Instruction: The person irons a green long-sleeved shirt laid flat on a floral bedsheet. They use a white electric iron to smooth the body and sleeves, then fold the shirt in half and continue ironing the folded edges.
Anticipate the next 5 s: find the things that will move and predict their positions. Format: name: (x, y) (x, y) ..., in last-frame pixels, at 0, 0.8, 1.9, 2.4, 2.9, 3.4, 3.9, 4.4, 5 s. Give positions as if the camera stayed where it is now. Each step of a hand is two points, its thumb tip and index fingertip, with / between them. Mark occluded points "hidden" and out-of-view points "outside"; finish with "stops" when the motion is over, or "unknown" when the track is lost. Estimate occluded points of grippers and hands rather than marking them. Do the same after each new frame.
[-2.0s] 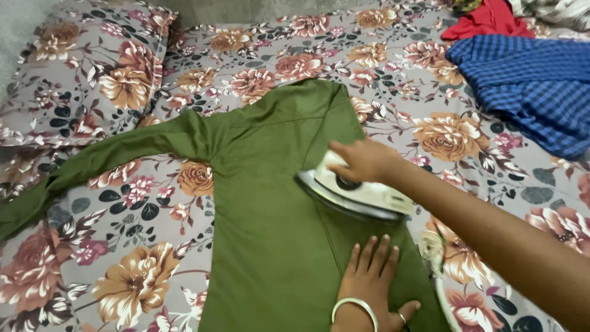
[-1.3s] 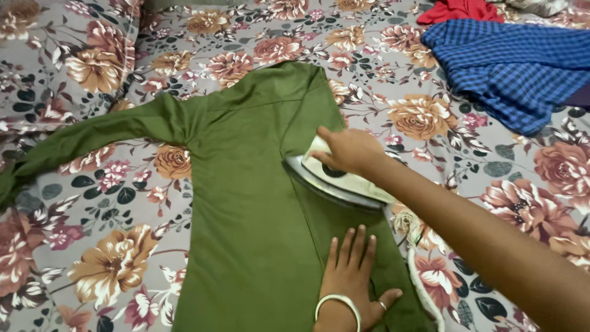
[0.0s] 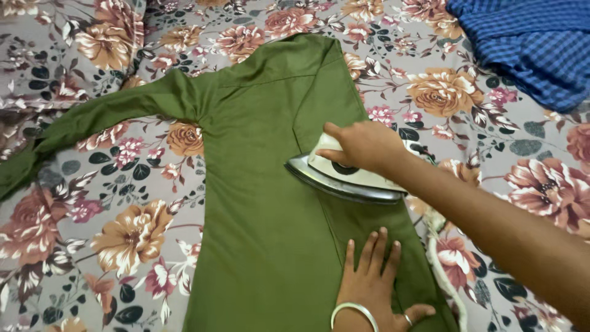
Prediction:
white electric iron: (347, 172) (359, 200) (400, 249) (413, 248) (398, 246) (384, 231) (378, 203) (365, 173) (358, 149)
left hand: (429, 310)/(389, 238) (428, 318)/(387, 251) outside/(403, 288) outside/(416, 297) (415, 319)/(385, 263) outside/(368, 261) (391, 284)/(370, 242) (400, 264)/(352, 211) (399, 256)/(348, 205)
right hand: (320, 155)/(333, 133) (331, 183)/(348, 156) (376, 235)/(392, 205) (385, 224)/(397, 196) (375, 226)/(395, 202) (358, 210)/(383, 189) (355, 179)/(377, 161) (338, 143)/(358, 128) (335, 116)/(346, 85)

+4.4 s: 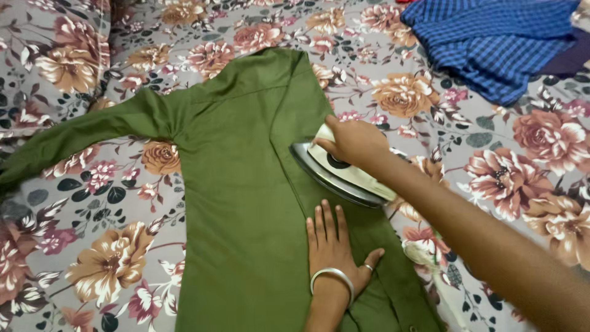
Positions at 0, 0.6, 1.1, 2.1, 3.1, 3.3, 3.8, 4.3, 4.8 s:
white electric iron: (343, 169) (335, 147) (322, 129) (317, 103) (326, 122) (331, 131) (415, 151) (511, 113) (518, 103)
left hand: (383, 250)/(333, 204) (381, 242)/(330, 200) (338, 184)/(302, 157) (338, 179)/(301, 153) (340, 183)/(305, 157) (340, 186)/(302, 159) (388, 199)/(368, 168) (527, 184)/(494, 143) (536, 160)/(501, 128)
right hand: (315, 142)/(333, 128) (311, 118)/(318, 88) (298, 100)/(314, 87) (293, 76)/(300, 53) (300, 99)/(312, 78) (307, 111)/(311, 88) (432, 121)/(441, 122) (507, 156)/(538, 153) (498, 162)/(544, 155)

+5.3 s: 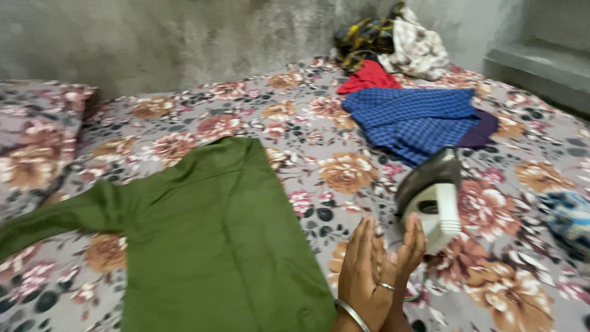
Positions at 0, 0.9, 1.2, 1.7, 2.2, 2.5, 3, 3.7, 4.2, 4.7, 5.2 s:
green long-sleeved shirt: (210, 263) (210, 263) (210, 263) (210, 263) (210, 263) (138, 200) (213, 207) (237, 244) (255, 273) (262, 274) (260, 271)
left hand: (393, 255)/(369, 220) (108, 269)/(92, 251) (69, 257)/(48, 244) outside outside outside (92, 218)/(85, 202) (135, 326)/(98, 300) outside outside outside
right hand: (370, 246)/(408, 225) (110, 277)/(123, 235) (79, 267)/(83, 233) outside outside outside (151, 170)/(154, 160) (165, 292)/(162, 269) outside outside outside

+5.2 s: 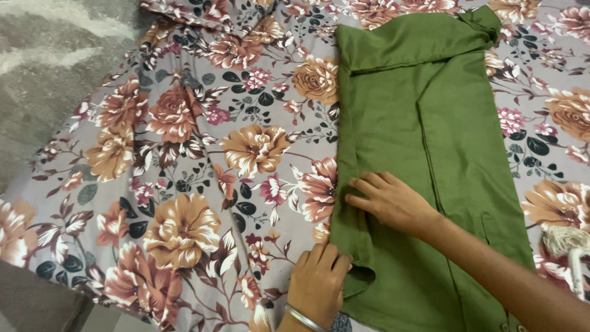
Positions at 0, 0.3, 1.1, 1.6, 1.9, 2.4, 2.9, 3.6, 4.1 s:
green long-sleeved shirt: (424, 161) (427, 159) (438, 153) (429, 113) (434, 93) (427, 97) (429, 93) (429, 81) (423, 70)
left hand: (339, 278)/(348, 260) (349, 281)/(355, 269) (367, 228)/(376, 209) (387, 111)/(383, 96) (402, 98)/(388, 79) (392, 80)/(378, 62) (392, 58)/(384, 42) (388, 40)/(375, 35) (368, 37)/(358, 42)
right hand: (372, 210)/(347, 195) (360, 186)/(341, 176) (410, 170)/(401, 164) (402, 65)/(405, 69) (411, 40)/(428, 16) (478, 28)/(482, 22) (477, 24)/(483, 24) (395, 37)/(400, 35) (381, 12)/(380, 10)

